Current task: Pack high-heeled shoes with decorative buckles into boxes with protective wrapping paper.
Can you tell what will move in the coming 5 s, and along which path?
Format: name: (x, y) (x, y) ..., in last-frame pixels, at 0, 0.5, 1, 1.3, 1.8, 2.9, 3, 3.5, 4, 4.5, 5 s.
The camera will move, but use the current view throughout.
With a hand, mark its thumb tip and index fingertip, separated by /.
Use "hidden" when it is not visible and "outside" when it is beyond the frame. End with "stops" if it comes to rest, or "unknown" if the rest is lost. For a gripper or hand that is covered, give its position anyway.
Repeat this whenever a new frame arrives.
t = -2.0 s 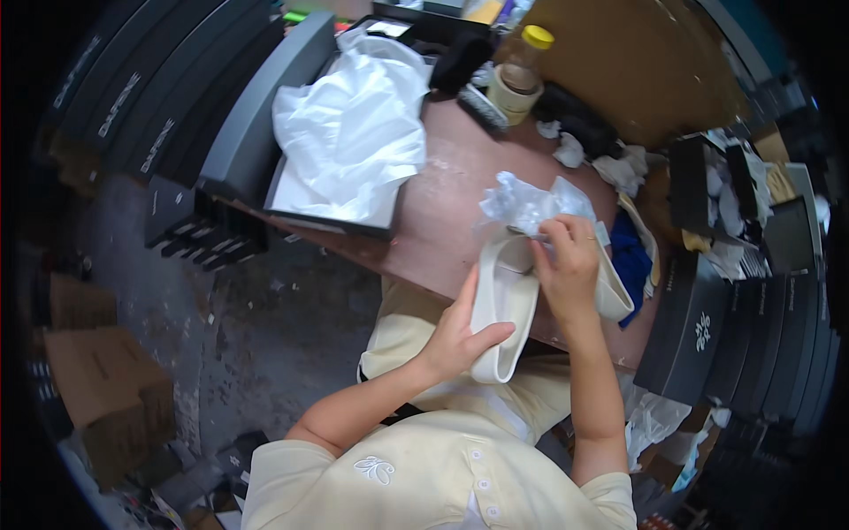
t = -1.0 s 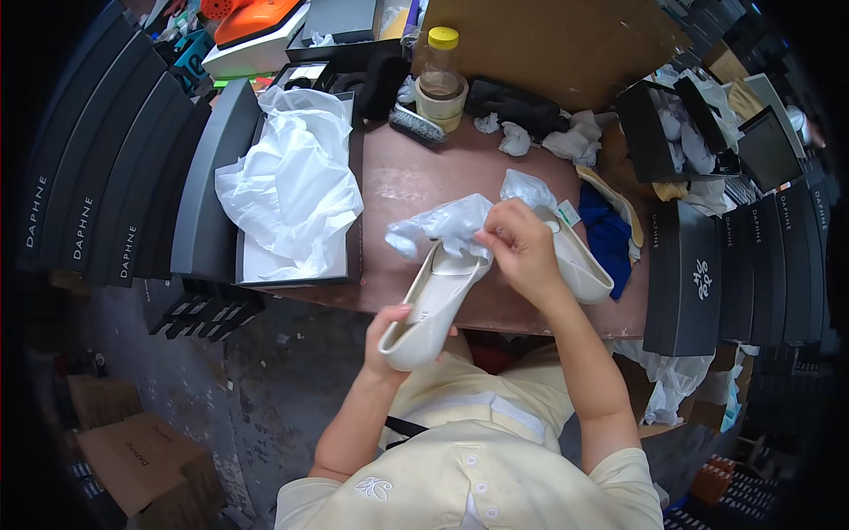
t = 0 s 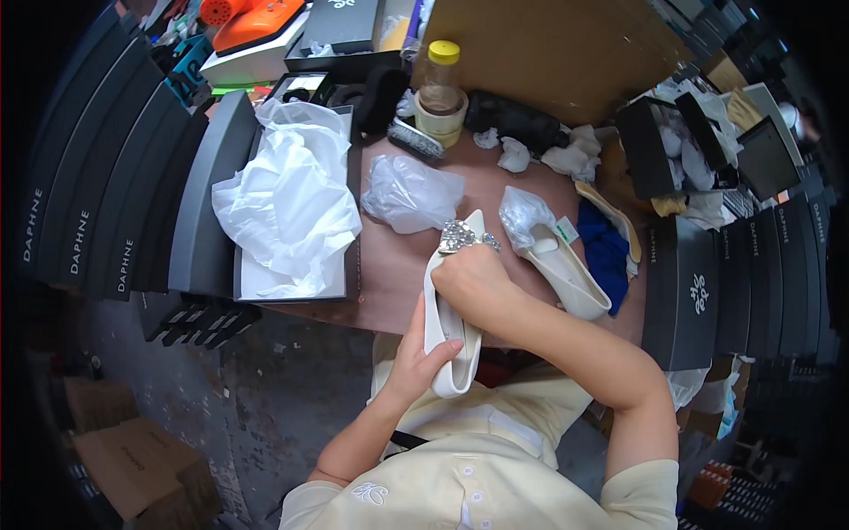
white high-heeled shoe with rhinestone bow: (451, 315) (446, 273) (452, 264) (454, 268) (454, 267) (453, 275) stops
white high-heeled shoe with rhinestone bow: (558, 265) (558, 265) (558, 265) (558, 265) (558, 265) (564, 293) (571, 298) (558, 324) (563, 313) (540, 288) (536, 279)
translucent plastic toe wrap: (525, 216) (525, 216) (525, 216) (525, 216) (525, 216) (545, 220) (561, 242) (551, 264) (580, 140) (524, 162) (524, 162)
white toe-shaping insert: (500, 234) (518, 150) (544, 162) (544, 162) (544, 162) (544, 162) (544, 162) (544, 162) (544, 162) hidden hidden
white toe-shaping insert: (544, 245) (544, 245) (544, 245) (544, 245) (544, 245) hidden hidden hidden (569, 293) (554, 224) (537, 171)
left hand: (455, 340)/(431, 286) (437, 302)/(434, 263) (433, 317)/(429, 282) (443, 328)/(431, 293) (404, 296)/(427, 273) (575, 308)/(542, 272) (567, 308)/(554, 279) (552, 333)/(547, 297) (539, 341)/(542, 305) (562, 328)/(518, 276) (549, 321)/(518, 280)
right hand: (455, 293)/(454, 287) (513, 227)/(520, 198) (405, 258)/(440, 258) (408, 269)/(443, 271) (412, 272)/(443, 275) (548, 242)/(547, 239) (560, 223)/(554, 199) (577, 277)/(574, 267) (603, 162)/(616, 151) (536, 277)/(541, 276) (542, 190)/(537, 181)

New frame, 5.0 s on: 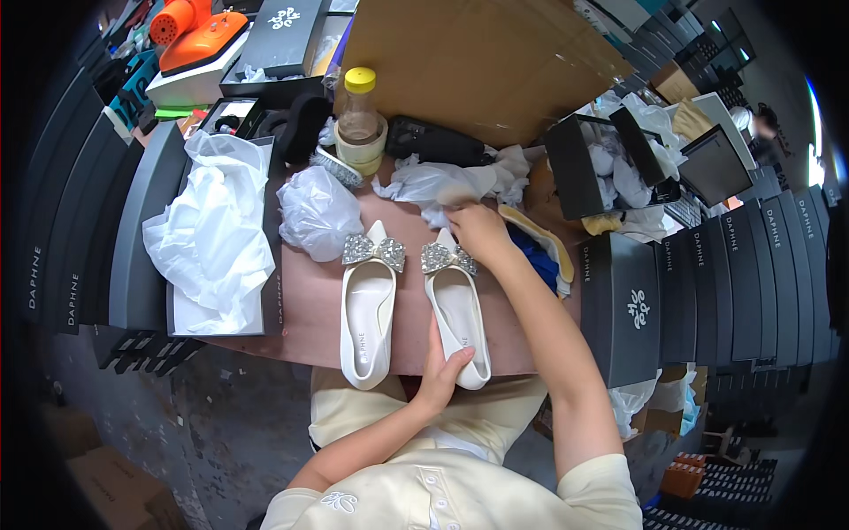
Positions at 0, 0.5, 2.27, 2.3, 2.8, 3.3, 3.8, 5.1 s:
white high-heeled shoe with rhinestone bow: (369, 306) (369, 306) (369, 306) (369, 306) (369, 306) (369, 306) (369, 306) (395, 315)
white high-heeled shoe with rhinestone bow: (455, 309) (570, 337) (454, 310) (454, 310) (459, 309) (471, 309) (467, 312) (466, 295)
white toe-shaping insert: (458, 196) (422, 213) stops
left hand: (470, 349)/(439, 308) (521, 374)/(524, 342) (480, 378)/(462, 339) (479, 377)/(463, 336) (480, 351)/(469, 328) (491, 325)/(446, 300) (495, 337)/(453, 308) (436, 376)/(416, 343)
right hand: (463, 215)/(459, 206) (557, 318)/(569, 288) (407, 318)/(431, 290) (408, 320)/(433, 296) (410, 315)/(439, 291) (474, 284)/(470, 274) (462, 279)/(466, 271) (405, 278)/(413, 261)

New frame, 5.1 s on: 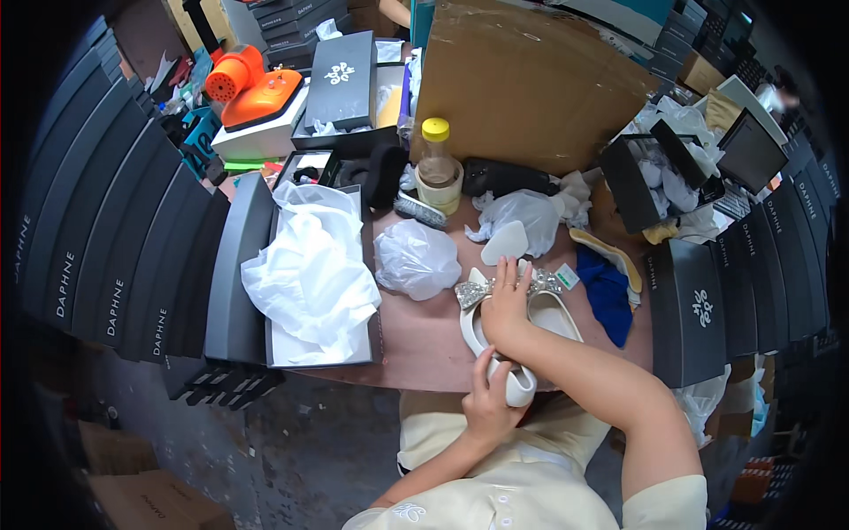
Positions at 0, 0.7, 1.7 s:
white high-heeled shoe with rhinestone bow: (550, 315) (550, 315) (563, 395)
left hand: (527, 391)/(510, 361) (518, 393)/(494, 363) (464, 377)/(471, 362)
right hand: (493, 305)/(498, 290) (490, 312)/(491, 301) (650, 431)/(620, 375)

